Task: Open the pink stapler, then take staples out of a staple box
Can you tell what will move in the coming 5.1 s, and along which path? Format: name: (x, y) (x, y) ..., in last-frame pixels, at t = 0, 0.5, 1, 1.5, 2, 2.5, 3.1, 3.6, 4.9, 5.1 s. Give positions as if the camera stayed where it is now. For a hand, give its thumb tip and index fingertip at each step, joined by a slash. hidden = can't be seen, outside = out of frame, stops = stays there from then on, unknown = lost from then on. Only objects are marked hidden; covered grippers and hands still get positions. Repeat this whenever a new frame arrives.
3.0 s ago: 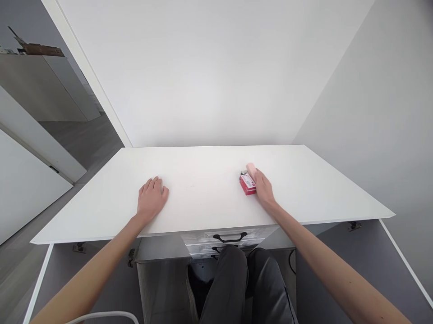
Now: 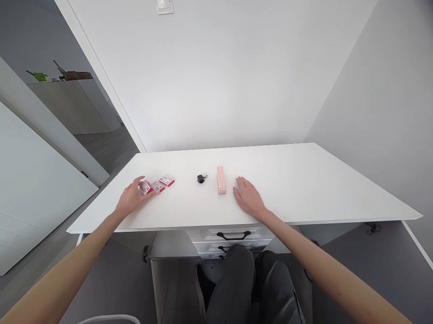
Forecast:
pink stapler: (221, 179) (221, 179) (221, 179) (221, 179) (221, 179) (230, 185) (230, 183) (228, 189) stops
black binder clips: (201, 178) (201, 178) (200, 176) (174, 173) (169, 173) stops
left hand: (158, 190)/(144, 177) (166, 186)/(159, 175) (205, 188)/(211, 182) (186, 178)/(178, 172) (209, 187)/(213, 183) (221, 197)/(227, 196) (223, 191)/(222, 186) (224, 191)/(227, 192) (228, 200)/(226, 199) (227, 200)/(225, 198)
right hand: (235, 188)/(235, 180) (236, 189)/(235, 182) (235, 189)/(235, 182) (236, 189)/(235, 182) (236, 190)/(235, 184) (232, 189)/(235, 179) (234, 188)/(238, 179) (228, 193)/(229, 183) (232, 190)/(231, 187) (231, 191)/(230, 188)

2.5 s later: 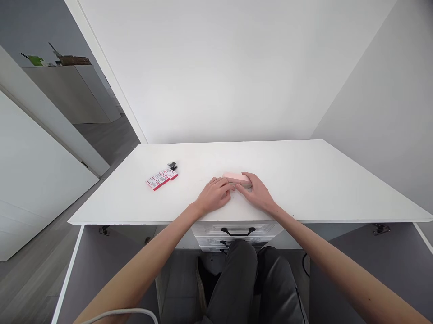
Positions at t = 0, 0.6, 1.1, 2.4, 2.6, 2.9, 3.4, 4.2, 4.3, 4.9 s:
pink stapler: (236, 179) (236, 178) (235, 184) (237, 185) (236, 186) (236, 186) (234, 186) (235, 188) (235, 187) (239, 187)
left hand: (226, 191)/(232, 190) (229, 186)/(228, 181) (230, 186)/(232, 187) (234, 195)/(232, 194) (234, 195)/(231, 192) (233, 194)/(232, 195) (234, 195)/(231, 195) (234, 194)/(233, 194) (235, 194)/(234, 194) (235, 192)/(238, 195)
right hand: (238, 184)/(241, 173) (240, 183)/(244, 174) (234, 188)/(236, 178) (238, 185)/(237, 182) (238, 186)/(236, 183) (237, 187)/(236, 183) (235, 188)/(234, 183) (235, 189)/(235, 187) (236, 189)/(236, 186) (240, 185)/(237, 184)

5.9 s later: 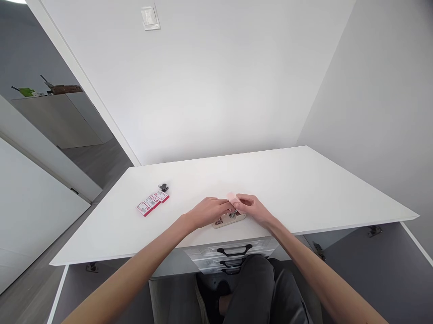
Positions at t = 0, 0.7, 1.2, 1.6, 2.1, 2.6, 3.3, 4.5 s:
pink stapler: (233, 207) (234, 204) (229, 202) (226, 196) (227, 197) (230, 198) (225, 192) (174, 184)
strip of metal staples: hidden (210, 197) (192, 194) (204, 201) (228, 209) hidden hidden (240, 195)
left hand: (227, 210)/(229, 213) (206, 199)/(208, 200) (193, 195)/(192, 197) (203, 203)/(203, 204) (227, 210)/(227, 212) (225, 204)/(224, 199) (220, 193)/(223, 186) (166, 201)/(154, 189)
right hand: (233, 203)/(231, 207) (233, 201)/(231, 202) (229, 203)/(227, 199) (228, 203)/(229, 187) (233, 205)/(234, 203) (237, 198)/(236, 200) (251, 188)/(248, 190) (242, 193)/(240, 197)

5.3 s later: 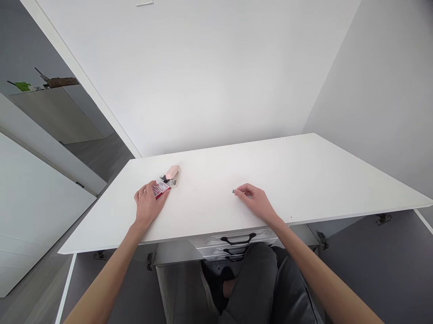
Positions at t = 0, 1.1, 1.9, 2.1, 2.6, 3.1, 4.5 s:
red and white staple box: (161, 188) (207, 196) (226, 194) (228, 192) (227, 196) (227, 197) (215, 186)
left hand: (168, 191)/(158, 182) (212, 207)/(202, 186) (231, 207)/(221, 184) (221, 193)/(216, 180) (222, 195)/(222, 188) (222, 195)/(222, 188) (211, 182)/(211, 183)
right hand: (235, 191)/(236, 195) (232, 198)/(231, 201) (234, 199)/(231, 201) (235, 197)/(232, 200) (234, 202)/(231, 206) (234, 202)/(232, 205) (235, 198)/(231, 200)

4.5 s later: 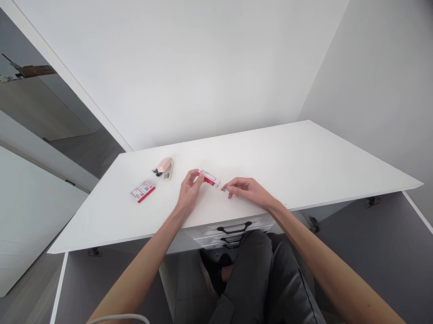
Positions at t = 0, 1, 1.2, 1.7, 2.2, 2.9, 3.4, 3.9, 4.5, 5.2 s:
red and white staple box: (208, 178) (210, 179) (209, 180) (209, 180) (218, 185) (214, 182) (212, 180) (212, 179) (212, 179) (219, 180)
strip of metal staples: (223, 189) (224, 187) (224, 188) (223, 187) (229, 188) (225, 187) (224, 182) (225, 179) (225, 179) hidden
left hand: (203, 174)/(203, 175) (205, 175)/(206, 176) (203, 174)/(206, 175) (203, 173)/(207, 179) (215, 182)/(216, 179) (209, 179)/(209, 178) (207, 177)/(205, 176) (207, 178)/(203, 174) (207, 178)/(203, 174) (215, 185)/(214, 172)
right hand: (229, 189)/(225, 191) (230, 187)/(228, 190) (230, 187)/(227, 190) (230, 186)/(228, 189) (231, 183)/(229, 185) (229, 188)/(225, 188) (231, 184)/(228, 183) (231, 183)/(230, 182) (231, 182)/(228, 179) (232, 179)/(230, 179)

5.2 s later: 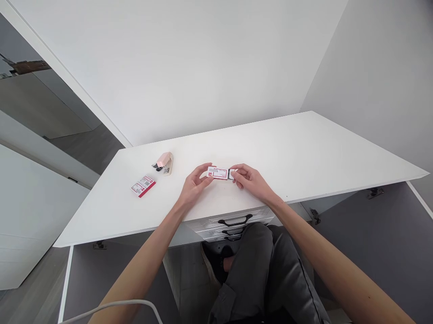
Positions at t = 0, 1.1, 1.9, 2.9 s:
red and white staple box: (218, 173) (224, 180) (163, 185) (148, 194)
left hand: (213, 178)/(213, 165) (226, 190)/(225, 170) (169, 189)/(160, 184) (184, 204)/(180, 207)
right hand: (231, 172)/(229, 172) (227, 183)/(226, 174) (231, 173)/(229, 175) (230, 176)/(229, 181)

